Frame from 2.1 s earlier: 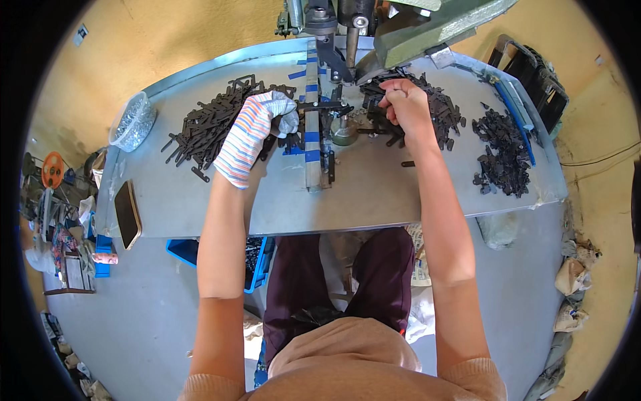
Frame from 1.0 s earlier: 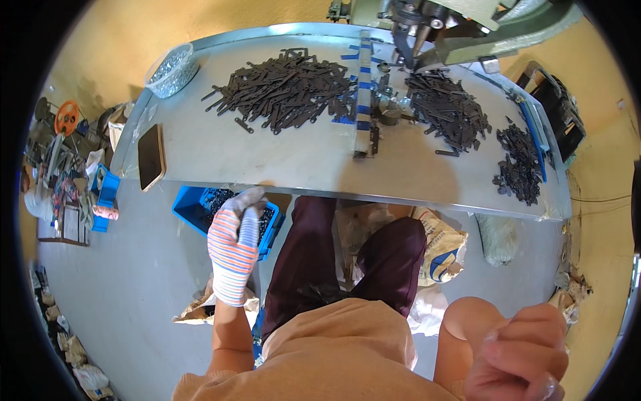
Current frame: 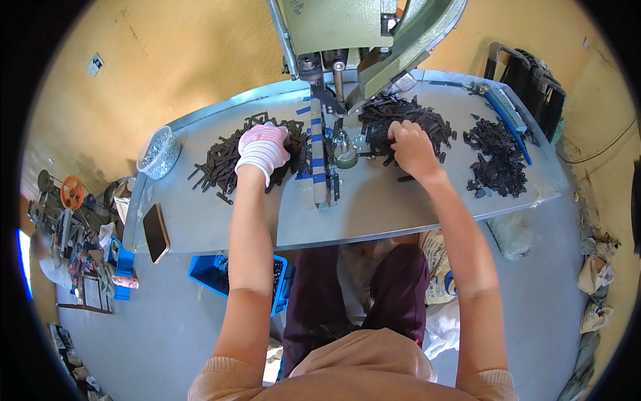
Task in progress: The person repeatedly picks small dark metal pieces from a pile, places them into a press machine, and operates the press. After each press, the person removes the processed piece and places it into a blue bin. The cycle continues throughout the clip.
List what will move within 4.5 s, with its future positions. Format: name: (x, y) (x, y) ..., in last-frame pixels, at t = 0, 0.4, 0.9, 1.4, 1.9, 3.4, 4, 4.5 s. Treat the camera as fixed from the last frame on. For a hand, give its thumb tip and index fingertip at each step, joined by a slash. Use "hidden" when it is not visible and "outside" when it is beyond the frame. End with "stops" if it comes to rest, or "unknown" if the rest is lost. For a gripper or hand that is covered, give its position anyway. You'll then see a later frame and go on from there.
short dark metal strip: hidden (383, 126) (363, 128) (350, 130) (347, 138) (356, 137) (338, 120) (340, 136)
left hand: (282, 156)/(280, 140) (284, 155)/(276, 141) (324, 132)/(321, 131) (331, 137)/(327, 139) (333, 138)/(327, 144) (329, 132)/(329, 144) (306, 121)/(312, 131) (310, 131)/(316, 141)
right hand: (397, 144)/(395, 136) (388, 135)/(382, 124) (372, 118)/(364, 124) (359, 123)/(355, 128) (354, 134)/(355, 137) (479, 148)/(480, 144) (359, 134)/(358, 134) (356, 134)/(352, 133)

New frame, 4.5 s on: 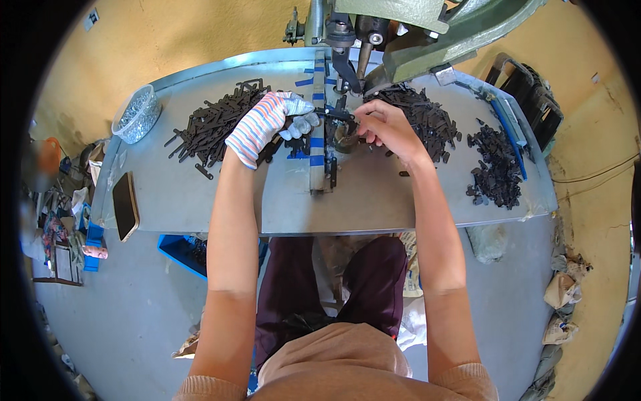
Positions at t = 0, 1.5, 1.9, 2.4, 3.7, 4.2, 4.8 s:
flat dark metal strip: (327, 111) (196, 254) hidden hidden hidden hidden hidden
short dark metal strip: (345, 116) (208, 247) hidden hidden hidden hidden hidden
flat dark metal strip: hidden hidden hidden hidden (341, 116) (350, 152) (350, 118)
short dark metal strip: hidden hidden hidden hidden (373, 105) (377, 120) (380, 111)
left hand: (313, 105)/(317, 118) (178, 253)/(189, 259) (184, 233)/(183, 231) (238, 131)/(229, 123) (337, 101)/(335, 96) (351, 120)/(360, 109) (337, 117)/(340, 116)
right hand: (362, 117)/(356, 115) (347, 163)/(338, 166) (332, 178)/(326, 180) (405, 134)/(411, 121) (380, 108)/(373, 117) (384, 119)/(371, 127) (387, 112)/(379, 119)

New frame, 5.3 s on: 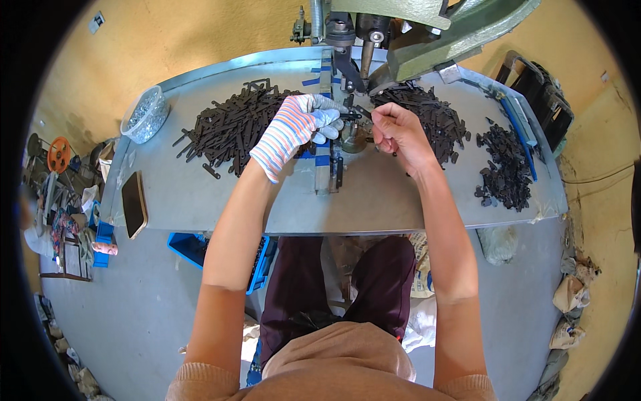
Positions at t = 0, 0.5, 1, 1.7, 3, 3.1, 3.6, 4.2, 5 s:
flat dark metal strip: (348, 116) (341, 119) (339, 118) (343, 108) (334, 101) (334, 101) (330, 107) stops
short dark metal strip: (365, 112) (360, 118) (361, 122) (365, 113) (357, 102) (356, 102) (353, 112) stops
left hand: (336, 113)/(338, 112) (334, 116)/(337, 116) (298, 89)/(304, 93) (335, 108)/(340, 105) (307, 95)/(311, 104) (309, 96)/(312, 106) (311, 100)/(315, 113) stops
right hand: (373, 113)/(373, 118) (369, 114)/(370, 120) (373, 120)/(373, 113) (373, 116)/(371, 113) (363, 109)/(370, 104) (364, 111)/(372, 107) (360, 121)/(369, 121) (362, 119)/(370, 123) (362, 126)/(369, 127)

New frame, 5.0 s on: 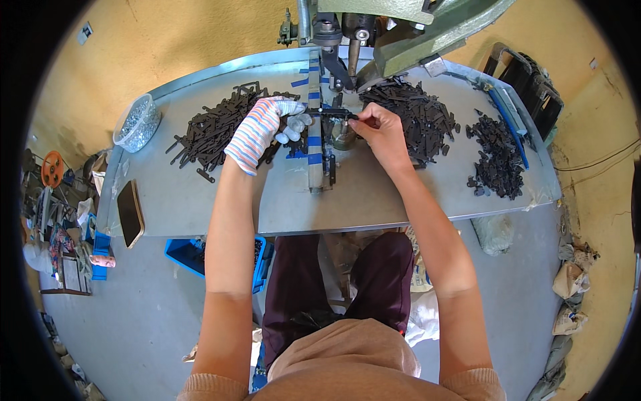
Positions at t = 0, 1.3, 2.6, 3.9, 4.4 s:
flat dark metal strip: (320, 111) (297, 119) hidden hidden hidden
short dark metal strip: (342, 114) (325, 117) hidden hidden hidden
flat dark metal strip: hidden hidden hidden (336, 106) (325, 119)
left hand: (302, 104)/(307, 117) (268, 121)/(275, 133) (226, 169)/(219, 160) (331, 111)/(326, 117) (322, 104)/(312, 118)
right hand: (352, 124)/(359, 124) (384, 116)/(376, 105) (270, 148)/(261, 137) (367, 111)/(366, 108) (363, 119)/(363, 109)

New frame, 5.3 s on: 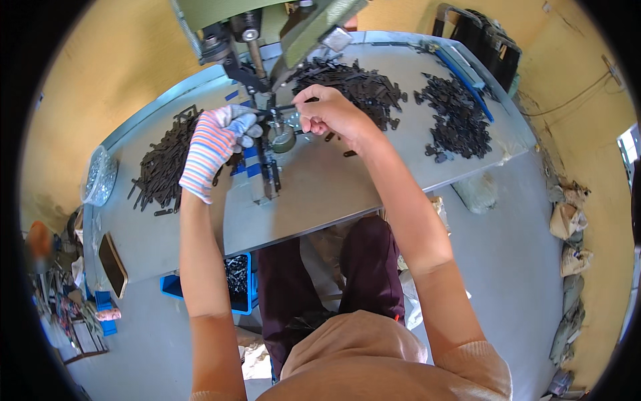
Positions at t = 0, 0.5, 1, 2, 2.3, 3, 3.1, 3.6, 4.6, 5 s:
flat dark metal strip: (257, 113) (261, 112) (250, 113) (253, 122) (253, 126) (250, 123) (251, 123) (188, 289) hidden hidden
short dark metal strip: (285, 107) (285, 107) (271, 108) (274, 117) (273, 120) (271, 118) (272, 117) (199, 281) hidden hidden
left hand: (251, 117)/(256, 118) (249, 111)/(252, 123) (234, 115)/(240, 125) (238, 122)/(242, 136) (238, 126)/(240, 140) (235, 123)/(240, 135) (233, 122)/(239, 135) (175, 291)/(184, 298) (210, 185)/(192, 175) (202, 177)/(188, 170)
right hand: (304, 107)/(304, 103) (439, 127)/(438, 125) (293, 107)/(292, 105) (302, 104)/(297, 98) (304, 104)/(297, 97) (317, 91)/(309, 92) (317, 90)/(308, 91) (264, 163)/(280, 182) (416, 363)/(416, 295) (332, 124)/(339, 107)

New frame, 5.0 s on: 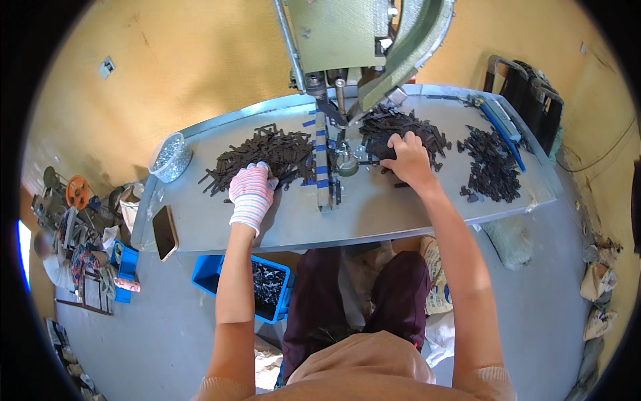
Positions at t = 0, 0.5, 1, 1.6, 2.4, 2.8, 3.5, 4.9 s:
flat dark metal strip: hidden (265, 157) (288, 149) (336, 144) (337, 149) (342, 149) (338, 144) (325, 140)
short dark metal strip: hidden hidden (365, 139) (353, 140) (352, 147) (356, 147) (356, 142) (346, 141)
left hand: (273, 183)/(262, 174) (268, 170)/(262, 160) (288, 142)/(291, 138) (323, 145)/(326, 139) (330, 152)/(330, 149) (300, 126)/(295, 130) (323, 150)/(332, 137) (309, 132)/(308, 143)
right hand: (388, 161)/(395, 148) (388, 154)/(392, 146) (369, 132)/(371, 134) (364, 138)/(363, 138) (360, 146)/(360, 145) (362, 146)/(363, 143) (361, 143)/(363, 139) (359, 143)/(354, 137)

